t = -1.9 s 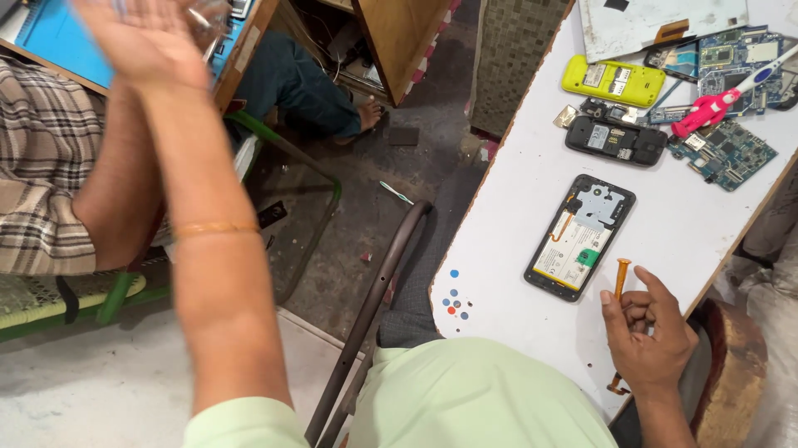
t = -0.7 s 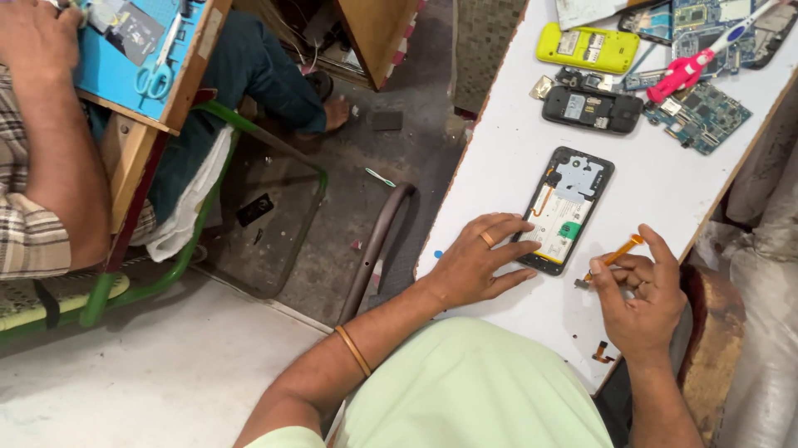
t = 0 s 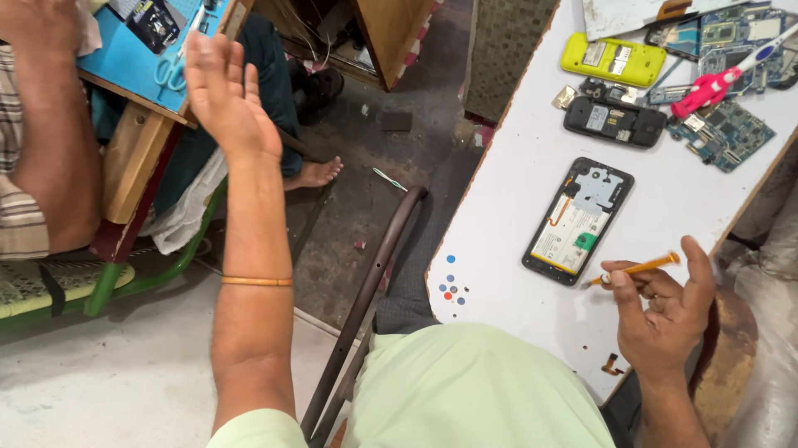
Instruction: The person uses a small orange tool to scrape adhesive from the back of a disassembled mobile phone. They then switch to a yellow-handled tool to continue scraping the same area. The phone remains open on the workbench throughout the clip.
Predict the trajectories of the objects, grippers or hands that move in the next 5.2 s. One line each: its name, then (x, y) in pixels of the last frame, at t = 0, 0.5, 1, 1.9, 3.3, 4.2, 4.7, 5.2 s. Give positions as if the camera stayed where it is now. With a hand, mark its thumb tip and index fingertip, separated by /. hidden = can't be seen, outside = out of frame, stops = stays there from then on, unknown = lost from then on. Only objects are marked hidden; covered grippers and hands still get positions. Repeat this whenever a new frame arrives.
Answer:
small orange screwdriver: (633, 270) (656, 263) (614, 278) (641, 255) (559, 317) (547, 337) stops
yellow and black screwdriver: hidden hidden hidden hidden (337, 191) (668, 282) (673, 297) (666, 290)
opened black smartphone with exposed battery: (577, 221) (577, 221) (577, 221) (577, 221) (577, 221) (577, 221) (594, 194) (592, 195)
left hand: (200, 58)/(195, 37) (437, 176)/(433, 165) (529, 274)/(533, 245) (526, 271)/(533, 242) (363, 171)/(378, 133) (573, 296)/(589, 242) (565, 268)/(577, 239) (567, 270)/(578, 240)
right hand: (619, 278)/(673, 243) (636, 268)/(697, 253) (600, 279)/(645, 269) (618, 264)/(687, 234) (565, 330)/(572, 319) (635, 290)/(637, 276) (646, 290)/(706, 281) (637, 283)/(717, 277)

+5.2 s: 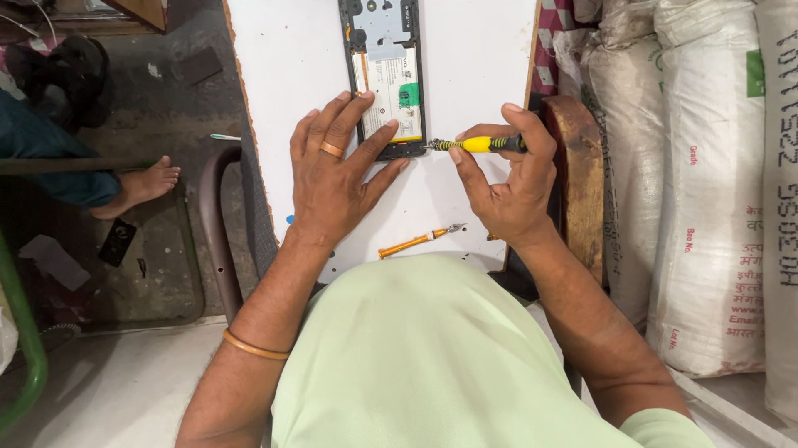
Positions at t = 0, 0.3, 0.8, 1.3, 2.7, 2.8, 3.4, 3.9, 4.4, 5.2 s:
yellow and black screwdriver: (478, 144) (478, 145) (467, 152) (463, 140) (445, 148) (446, 144) (446, 126) (456, 131) (457, 140) (450, 149)
right hand: (457, 149)/(506, 109) (458, 148)/(509, 107) (445, 155)/(491, 122) (442, 143)/(479, 105) (424, 149)/(451, 120) (421, 147)/(454, 118) (429, 137)/(468, 100) (438, 144)/(476, 113) (435, 149)/(471, 122) (434, 157)/(464, 143)

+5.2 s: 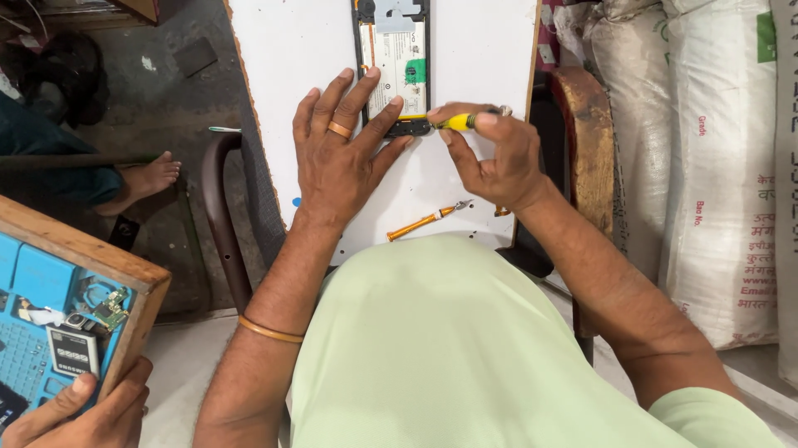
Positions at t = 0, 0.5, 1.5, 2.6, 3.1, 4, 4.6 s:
yellow and black screwdriver: (459, 122) (462, 116) (452, 131) (460, 113) (461, 109) (466, 106) (465, 102)
right hand: (441, 133)/(474, 112) (440, 129)/(480, 98) (442, 139)/(458, 111) (444, 124)/(481, 88) (445, 122)/(483, 80) (442, 125)/(486, 82) (443, 121)/(489, 79)

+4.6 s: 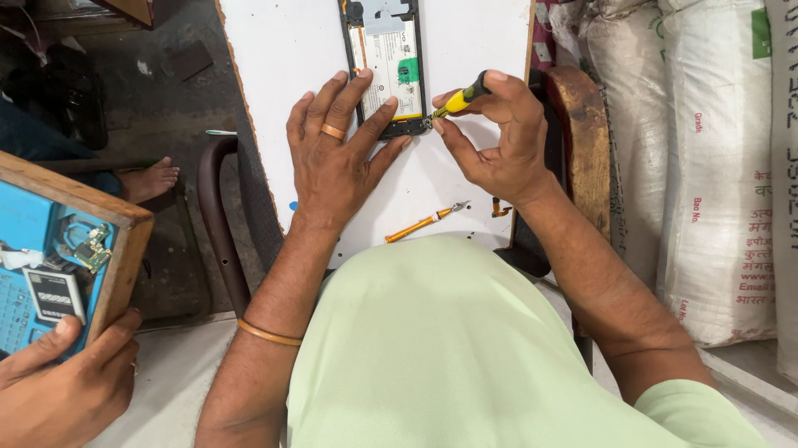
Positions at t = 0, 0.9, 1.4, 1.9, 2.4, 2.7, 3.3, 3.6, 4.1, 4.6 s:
yellow and black screwdriver: (458, 102) (458, 103) (458, 102) (459, 104) (485, 88) (477, 93) (472, 98) (452, 115) (451, 124) (461, 109)
right hand: (437, 121)/(481, 79) (434, 123)/(488, 84) (433, 115)/(487, 80) (436, 118)/(484, 80) (459, 110)/(523, 53) (453, 115)/(513, 62) (450, 120)/(505, 73) (437, 130)/(471, 97) (438, 132)/(479, 102) (437, 122)/(486, 90)

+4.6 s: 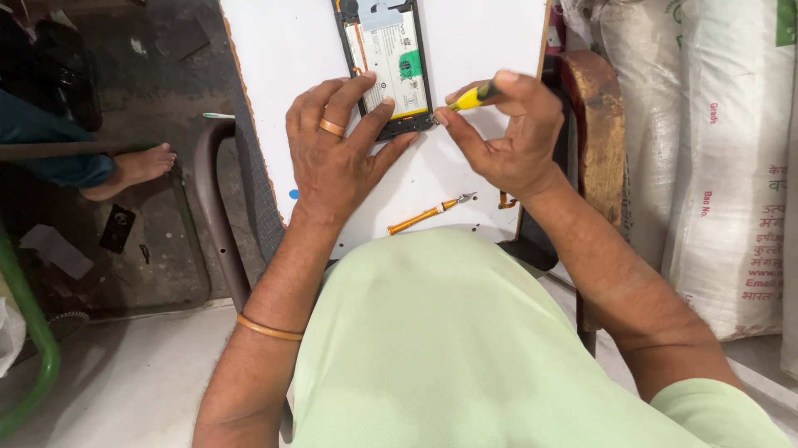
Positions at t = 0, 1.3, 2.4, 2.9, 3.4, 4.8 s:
yellow and black screwdriver: (469, 100) (468, 94) (462, 102) (455, 114) (441, 138) (394, 185)
opened black smartphone with exposed battery: (383, 52) (386, 47) (386, 49) (382, 52) (415, 69) (400, 146)
left hand: (412, 140)/(388, 111) (411, 140)/(388, 108) (410, 142)/(388, 109) (417, 144)/(403, 103) (447, 150)/(449, 123) (386, 165)/(398, 135)
right hand: (442, 114)/(495, 81) (445, 110)/(501, 69) (443, 118)/(485, 77) (436, 134)/(468, 104) (439, 150)/(458, 117) (401, 192)/(388, 173)

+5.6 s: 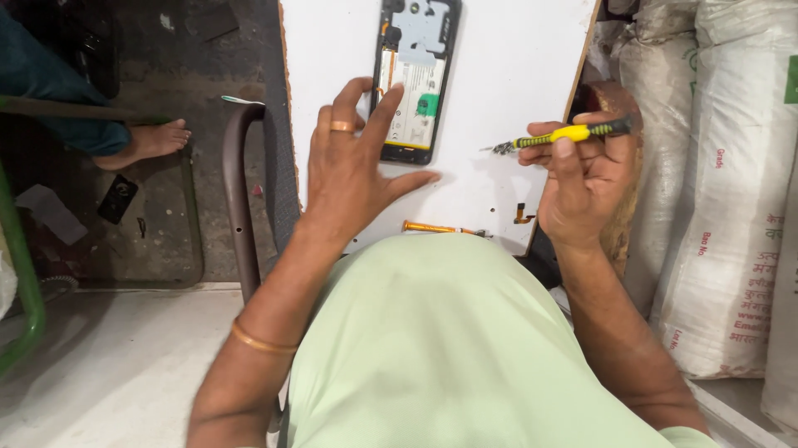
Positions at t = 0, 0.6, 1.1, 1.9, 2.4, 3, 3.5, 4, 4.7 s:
yellow and black screwdriver: (567, 134) (522, 122) (523, 128) (520, 119) (518, 124) (489, 126) (490, 116) (510, 113) (533, 97)
opened black smartphone with exposed battery: (413, 81) (415, 74) (417, 70) (421, 60) stops
left hand: (427, 177)/(396, 96) (435, 162)/(428, 126) (437, 159)/(430, 122) (437, 151)/(432, 113) stops
right hand: (562, 140)/(582, 121) (511, 133)/(574, 92) (509, 139)/(570, 98) (506, 132)/(569, 92) (497, 134)/(565, 98) (461, 131)/(508, 108) (460, 129)/(512, 95) (474, 122)/(535, 88) (491, 111)/(581, 66)

